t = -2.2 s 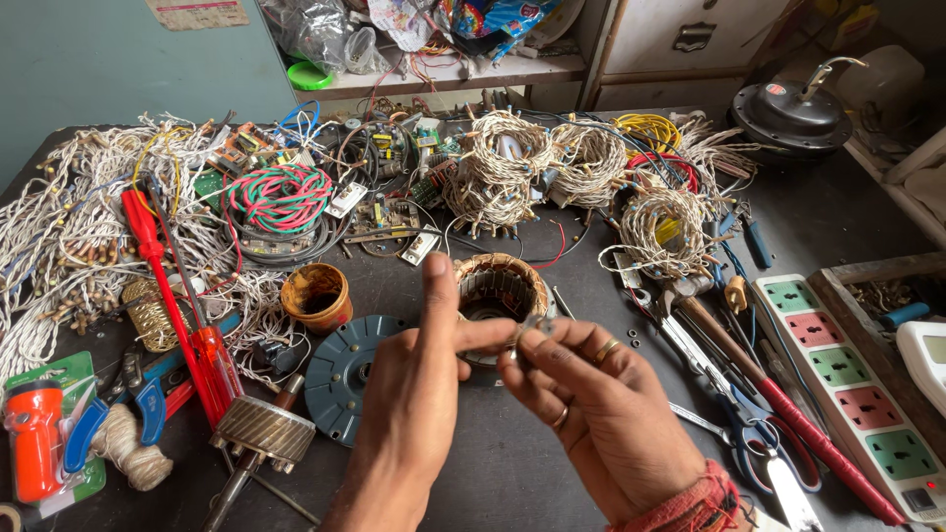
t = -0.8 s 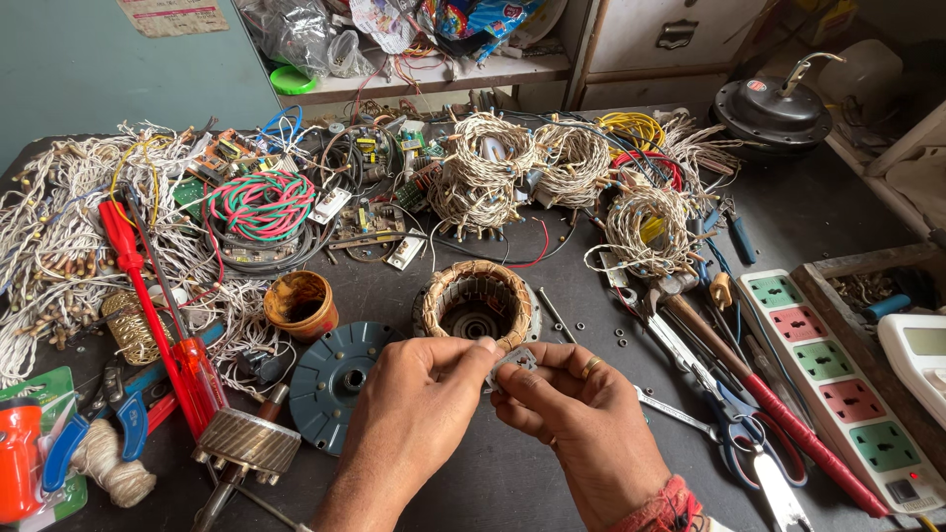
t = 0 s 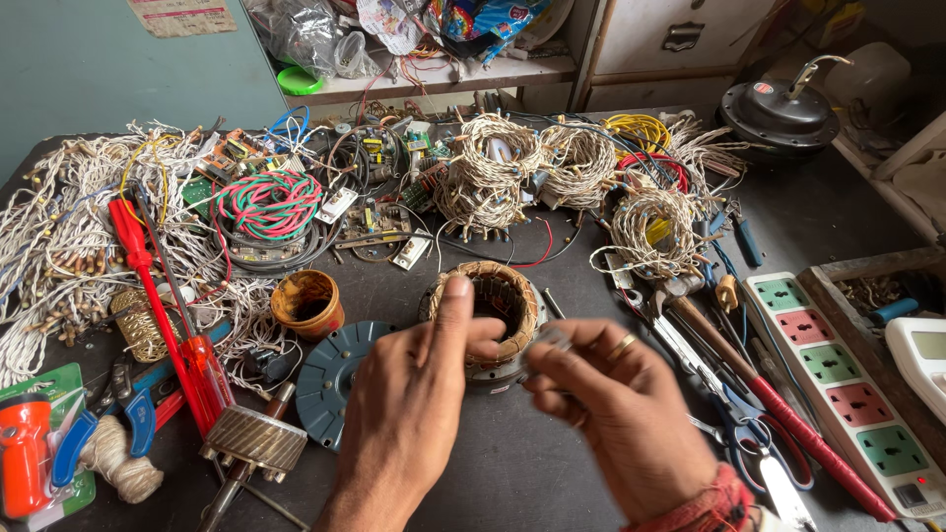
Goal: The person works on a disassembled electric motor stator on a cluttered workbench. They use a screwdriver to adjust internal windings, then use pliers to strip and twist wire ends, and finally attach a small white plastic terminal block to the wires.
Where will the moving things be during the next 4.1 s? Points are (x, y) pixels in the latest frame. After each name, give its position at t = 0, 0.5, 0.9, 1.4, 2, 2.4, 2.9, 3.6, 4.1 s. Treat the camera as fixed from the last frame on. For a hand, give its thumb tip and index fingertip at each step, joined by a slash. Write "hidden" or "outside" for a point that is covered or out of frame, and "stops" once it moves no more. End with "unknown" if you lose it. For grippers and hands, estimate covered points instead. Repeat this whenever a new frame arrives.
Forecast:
small silver razor blade: (554, 340) (566, 334) (535, 335) hidden hidden hidden hidden hidden (591, 282)
left hand: (460, 284)/(497, 330) (497, 372)/(490, 364) (524, 390)/(524, 387) (512, 378)/(527, 372) (506, 377)/(523, 371) (505, 369)/(519, 370) (519, 384)/(534, 380) (508, 380)/(524, 370) (526, 396)/(497, 363)
right hand: (554, 351)/(543, 345) (568, 353)/(556, 328) (558, 356)/(542, 331) (527, 354)/(502, 343) (536, 363)/(502, 357) (538, 364)/(506, 358) (565, 341)/(544, 336) (549, 357)/(514, 352) (608, 301)/(599, 288)

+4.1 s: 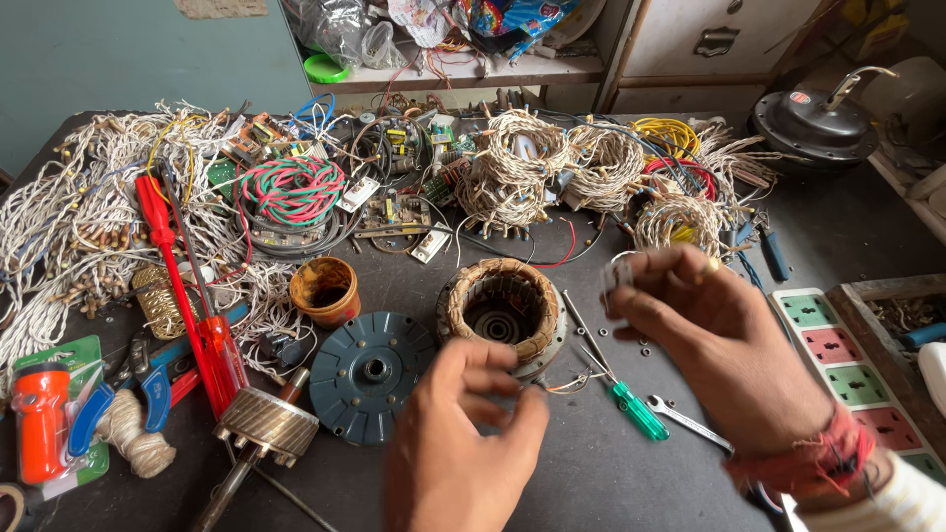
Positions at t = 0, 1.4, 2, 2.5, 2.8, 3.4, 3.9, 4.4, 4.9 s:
small silver razor blade: (616, 279) (532, 370) (544, 360) (538, 366) (537, 363) (537, 365) (556, 369) (543, 369) (543, 363)
left hand: (545, 391)/(515, 356) (504, 324)/(522, 354) (506, 301)/(526, 344) (512, 300)/(520, 363) (509, 297)/(521, 359) (513, 293)/(531, 350) (525, 340)/(506, 359) stops
right hand: (634, 300)/(624, 286) (552, 354)/(551, 356) (577, 350)/(568, 343) (558, 357)/(555, 355) (556, 353)/(552, 350) (561, 351)/(558, 347) (573, 362)/(570, 353) (560, 354)/(558, 353) (554, 359)/(551, 354)

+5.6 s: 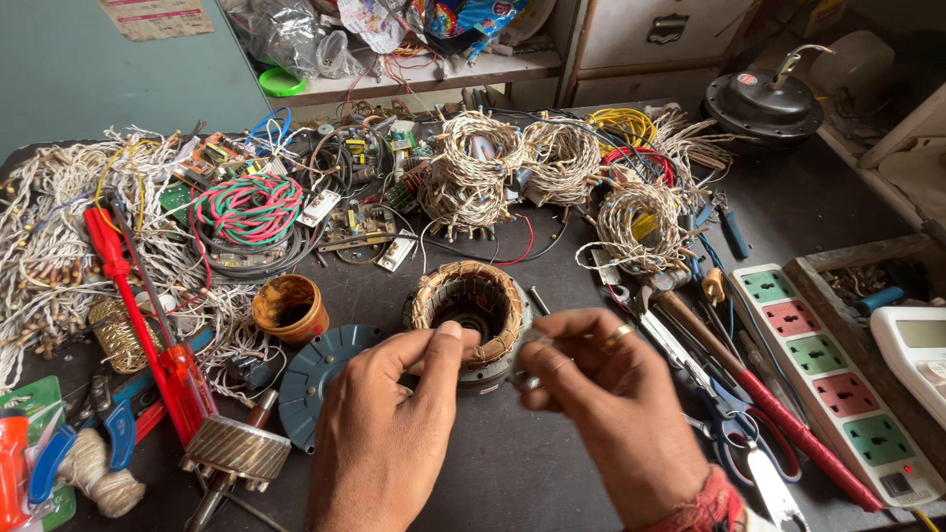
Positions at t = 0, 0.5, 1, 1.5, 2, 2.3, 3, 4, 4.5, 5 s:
small silver razor blade: (529, 362) (541, 350) (522, 362) (515, 364) (515, 363) (529, 383) (514, 364) (593, 304) (564, 357) hidden
left hand: (453, 331)/(465, 345) (492, 356)/(483, 364) (491, 356)/(485, 364) (467, 318)/(492, 364) (455, 309)/(488, 362) (453, 314)/(478, 362) (495, 312)/(474, 375) (488, 348)/(484, 333) (504, 348)/(495, 339) (502, 301)/(492, 345)
right hand: (544, 349)/(539, 339) (568, 352)/(566, 339) (523, 368)/(514, 367) (521, 366)/(518, 368) (524, 369)/(516, 365) (537, 374)/(534, 377) (520, 369)/(507, 369) (597, 316)/(594, 308) (565, 368)/(564, 363) (537, 393)/(523, 360)

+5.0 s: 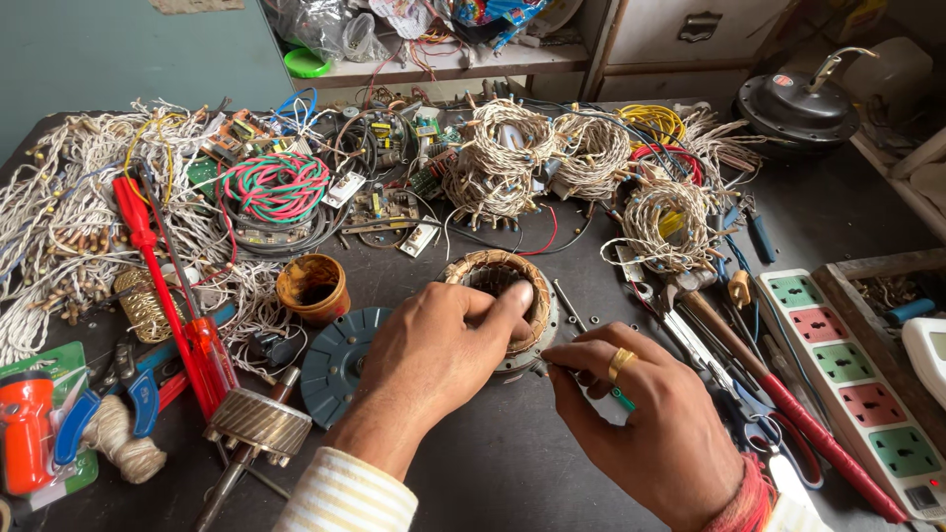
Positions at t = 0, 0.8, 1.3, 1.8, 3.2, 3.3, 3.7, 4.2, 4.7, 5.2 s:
left hand: (527, 292)/(512, 337) (506, 235)/(536, 331) (515, 229)/(526, 333) (535, 353)/(513, 317) (546, 326)/(548, 280) (544, 327)/(548, 280) (538, 336)/(554, 282) (536, 332)/(559, 273) (545, 323)/(549, 280) (546, 322)/(551, 288)
right hand: (560, 387)/(547, 353) (543, 371)/(535, 349) (542, 359)/(530, 332) (626, 317)/(617, 319) (580, 295)/(565, 297) (579, 297)/(564, 298) (579, 299)/(560, 295) (596, 284)/(574, 270) (578, 309)/(563, 303) (572, 305)/(555, 299)

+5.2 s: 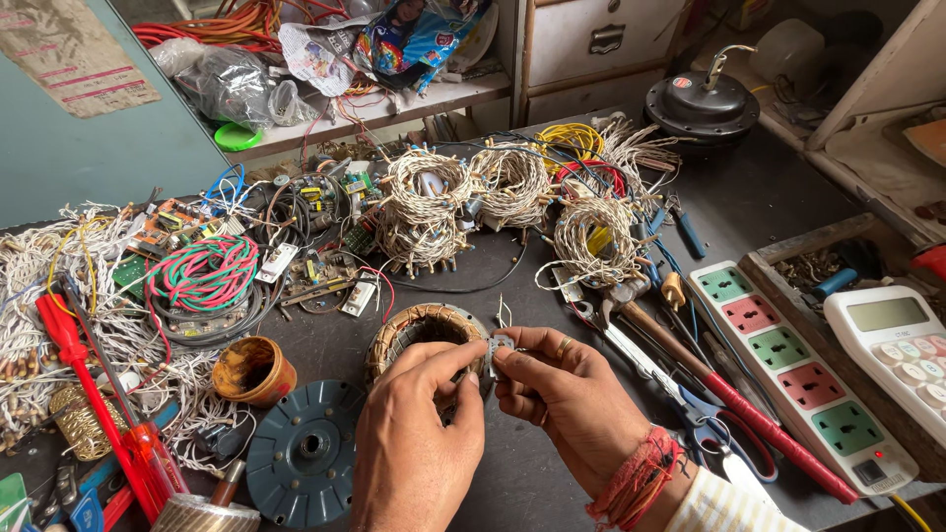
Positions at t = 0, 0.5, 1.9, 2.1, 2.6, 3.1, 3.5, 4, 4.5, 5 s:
small silver razor blade: (500, 350) (493, 358) (491, 348) (485, 351) (486, 350) (473, 350) (482, 349) (524, 295) (550, 353) (573, 400)
left hand: (476, 377)/(480, 339) (471, 376)/(481, 342) (482, 377)/(471, 347) (473, 379)/(467, 353) (474, 387)/(467, 366) (475, 392)/(469, 365) (488, 410)/(476, 356) (463, 380)/(448, 319) (479, 389)/(483, 347) (475, 395)/(465, 325)
right hand: (504, 353)/(490, 347) (507, 351)/(493, 346) (493, 365)/(482, 341) (486, 369)/(476, 347) (493, 364)/(479, 340) (483, 358)/(474, 345) (489, 352)/(482, 353) (544, 307)/(531, 300) (527, 398)/(524, 370) (567, 406)/(563, 371)

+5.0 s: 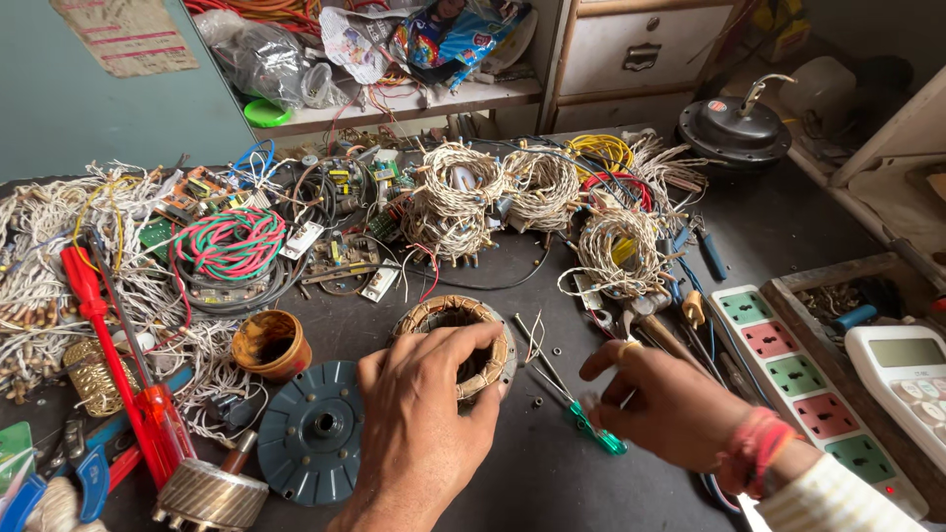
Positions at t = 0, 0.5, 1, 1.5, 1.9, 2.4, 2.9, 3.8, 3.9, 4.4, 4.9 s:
small silver razor blade: (590, 403) (584, 456) (584, 456) (586, 453) (587, 450) (589, 447) hidden hidden hidden (499, 409) (482, 406)
left hand: (500, 386)/(496, 317) (498, 393)/(487, 301) (494, 398)/(481, 306) (477, 397)/(474, 310) (463, 401)/(463, 316) (452, 427)/(423, 356) (482, 437)/(482, 423) (483, 440)/(490, 414) (483, 440)/(488, 414) (464, 453)/(472, 428) (474, 436)/(474, 411)
right hand: (584, 409)/(581, 375) (518, 396)/(525, 346) (525, 391)/(525, 367) (570, 458)/(575, 427) (574, 470)/(581, 442) (578, 465)/(582, 449) (546, 416)/(533, 386) (508, 429)/(488, 404) (507, 431)/(487, 406) (524, 422)/(514, 410) (500, 419)/(493, 406)

